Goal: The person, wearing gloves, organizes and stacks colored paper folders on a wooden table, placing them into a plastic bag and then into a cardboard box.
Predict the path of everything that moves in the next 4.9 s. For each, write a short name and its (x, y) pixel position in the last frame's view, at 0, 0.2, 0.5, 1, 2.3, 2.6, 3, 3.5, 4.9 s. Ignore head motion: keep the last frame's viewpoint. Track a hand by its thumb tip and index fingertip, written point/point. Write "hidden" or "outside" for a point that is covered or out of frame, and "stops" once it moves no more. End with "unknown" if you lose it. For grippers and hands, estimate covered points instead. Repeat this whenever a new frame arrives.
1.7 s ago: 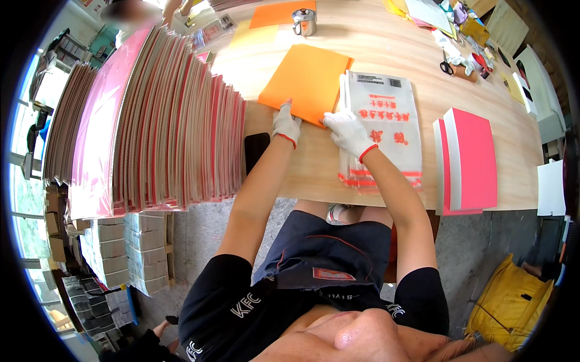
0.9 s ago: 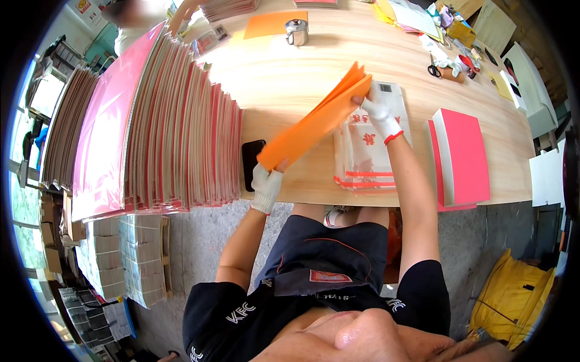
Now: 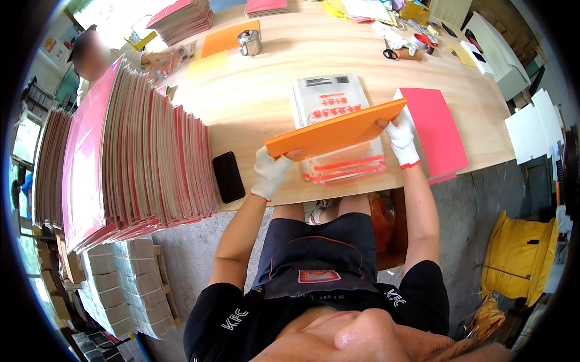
stack of orange paper: (337, 132) (336, 135) (338, 128) (323, 134) (321, 197) (266, 116) (249, 107) (258, 114) (258, 114)
pink-covered colored paper set: (434, 129) (434, 129) (434, 129) (434, 129) (434, 129) (434, 129) (434, 129) (434, 129) (482, 118)
orange paper sheet: hidden hidden hidden hidden hidden hidden hidden (254, 111) (426, 128)
left hand: (299, 150)/(295, 144) (299, 153)/(296, 149) (298, 146)/(295, 140) (277, 151)/(277, 149) (267, 229)/(271, 210) (262, 159)/(259, 151) (256, 128)/(257, 123) (277, 143)/(271, 128) (446, 149)/(447, 143)
right hand: (374, 122)/(379, 107) (370, 130)/(374, 113) (383, 125)/(383, 108) (383, 134)/(392, 138) (382, 139)/(362, 129) (375, 153)/(360, 146) (360, 200)/(349, 194) (346, 211)/(335, 207) (487, 156)/(491, 147)

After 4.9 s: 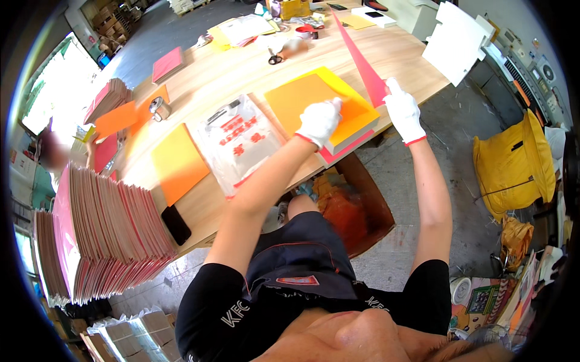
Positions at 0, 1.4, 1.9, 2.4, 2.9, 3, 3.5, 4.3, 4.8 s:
pink-covered colored paper set: (362, 65) (328, 98) (328, 98) (329, 98) (337, 112) (339, 113) (248, 130) (242, 166) (299, 206)
orange paper sheet: (313, 107) hidden hidden (302, 93) (312, 136) (315, 134) (264, 172) hidden hidden
left hand: (336, 114)/(335, 108) (277, 232)/(279, 227) (277, 234)/(280, 229) (278, 234)/(281, 230) (265, 200)/(270, 194) (257, 185)/(262, 178) (201, 148)/(204, 138) (209, 171)/(208, 166) (245, 187)/(239, 173)
right hand: (382, 95)/(383, 85) (335, 132)/(339, 130) (335, 131)/(337, 130) (343, 126)/(333, 111) (374, 137)/(377, 136) (360, 136)/(358, 130) (302, 151)/(305, 135) (286, 165)/(294, 144) (350, 202)/(343, 193)

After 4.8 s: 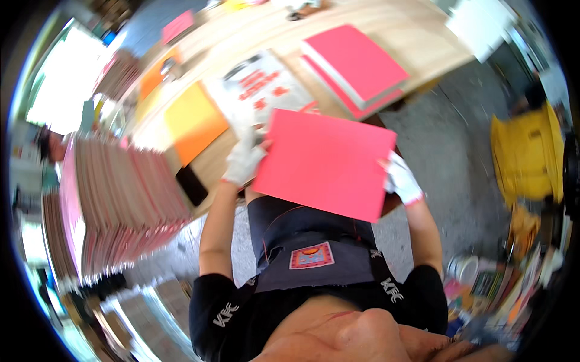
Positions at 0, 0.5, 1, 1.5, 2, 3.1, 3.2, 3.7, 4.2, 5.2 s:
pink-covered colored paper set: (325, 163) (325, 164) (319, 137) (317, 149) (307, 161) (276, 128) (276, 128) (276, 134) (266, 131) (71, 213)
clear printed plastic bag: (259, 91) (259, 94) (254, 95) (253, 99) (296, 144) (279, 129) (276, 130) (276, 134) (266, 130) (71, 213)
left hand: (267, 143)/(259, 129) (258, 129)/(255, 122) (249, 123)/(255, 117) (263, 140)/(251, 129) (316, 172)/(316, 165) (272, 186)/(274, 185) (268, 190)/(266, 184) (268, 183)/(266, 184) (253, 178)/(252, 169) (144, 286)/(135, 280)
right hand: (378, 160)/(371, 150) (385, 158)/(374, 152) (369, 147)/(364, 140) (367, 169)/(361, 159) (343, 189)/(339, 181) (382, 142)/(378, 142) (397, 154)/(389, 153) (330, 155)/(330, 150) (321, 150)/(320, 152) (205, 198)/(210, 205)

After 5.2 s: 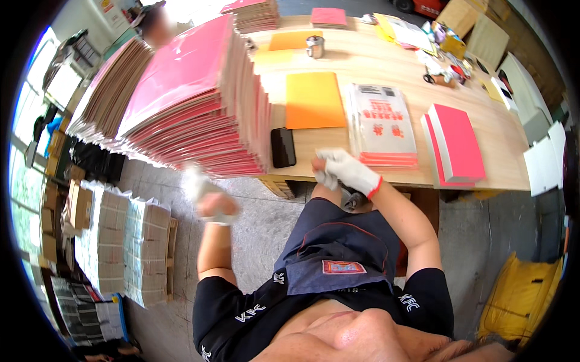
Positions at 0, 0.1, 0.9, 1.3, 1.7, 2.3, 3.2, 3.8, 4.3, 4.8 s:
pink-covered colored paper set: (459, 140) (459, 140) (462, 138) (472, 140) (491, 135) (461, 137) (461, 137) (460, 141) (458, 157) (414, 139)
orange paper sheet: hidden hidden (316, 95) (379, 57) (457, 141) (449, 150) (446, 139) (453, 171) (455, 196) (463, 163)
left hand: (205, 192)/(202, 179) (280, 179)/(279, 166) (313, 123)/(315, 116) (362, 78)/(367, 71) (463, 176)/(462, 172) (406, 224)/(411, 219) (378, 228)/(384, 223) (376, 229)/(381, 225) (390, 195)/(397, 189) (381, 123)/(380, 108)
right hand: (319, 163)/(318, 172) (337, 177)/(335, 183) (457, 165)/(463, 166) (474, 165)/(476, 159) (494, 163)/(495, 155) (455, 166)/(457, 164) (458, 167)/(459, 167) (465, 171)/(465, 154) (474, 191)/(474, 188) (445, 173)/(448, 166)

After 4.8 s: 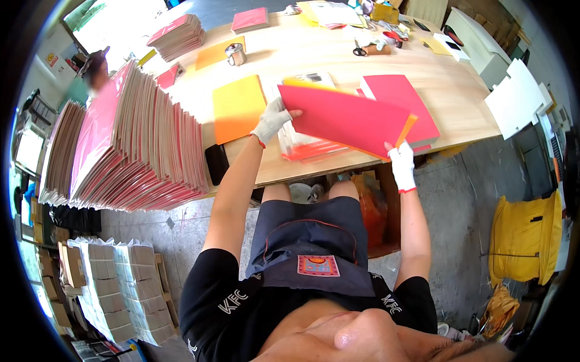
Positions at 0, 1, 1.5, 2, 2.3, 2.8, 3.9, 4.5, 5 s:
pink-covered colored paper set: (346, 119) (349, 187) (354, 168) (352, 173) (347, 180) (331, 166) (317, 140) stops
clear printed plastic bag: (304, 136) (313, 111) (313, 110) (310, 113) (315, 120) (329, 160) (318, 142) stops
left hand: (303, 113)/(300, 99) (301, 138)/(302, 130) (300, 129)/(310, 125) (295, 144)/(304, 131) (314, 158)/(300, 145) (330, 193)/(332, 187) (294, 189)/(297, 191) (294, 190)/(294, 185) (292, 178)/(292, 173)
right hand: (388, 146)/(391, 136) (400, 198)/(391, 191) (392, 193)/(389, 187) (391, 199)/(389, 189) (385, 208)/(383, 201) (352, 202)/(348, 194) (372, 181)/(370, 181) (355, 184)/(355, 177) (356, 173)/(352, 176)

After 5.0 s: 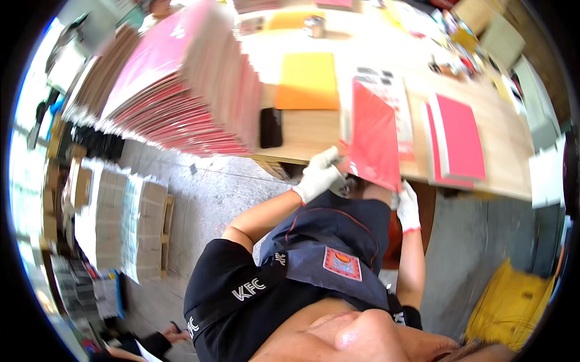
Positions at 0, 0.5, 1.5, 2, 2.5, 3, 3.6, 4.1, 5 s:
pink-covered colored paper set: (373, 138) (144, 41) (156, 48) stops
pink-covered colored paper set: (460, 137) (460, 137) (460, 137) (461, 129) (501, 131) (480, 126) (465, 138) (467, 134) (463, 130)
orange paper sheet: hidden hidden (307, 77) (301, 69) (450, 98) (445, 136) (445, 126) hidden hidden
clear printed plastic bag: (373, 138) (142, 42) (156, 48) stops
left hand: (341, 166)/(343, 160) (87, 108)/(92, 96) (310, 109)/(310, 97) (290, 88)/(291, 85) (442, 124)/(447, 121) (422, 143)/(420, 138) (448, 149)/(448, 157) (416, 173)/(418, 176) (345, 195)/(348, 199)
right hand: (400, 181)/(394, 182) (213, 36)/(209, 46) (447, 160)/(459, 156) (456, 158)/(461, 158) (496, 173)/(500, 170) (485, 174)/(488, 161) (452, 165)/(454, 159) (461, 161)/(460, 151) (454, 162)/(455, 158)

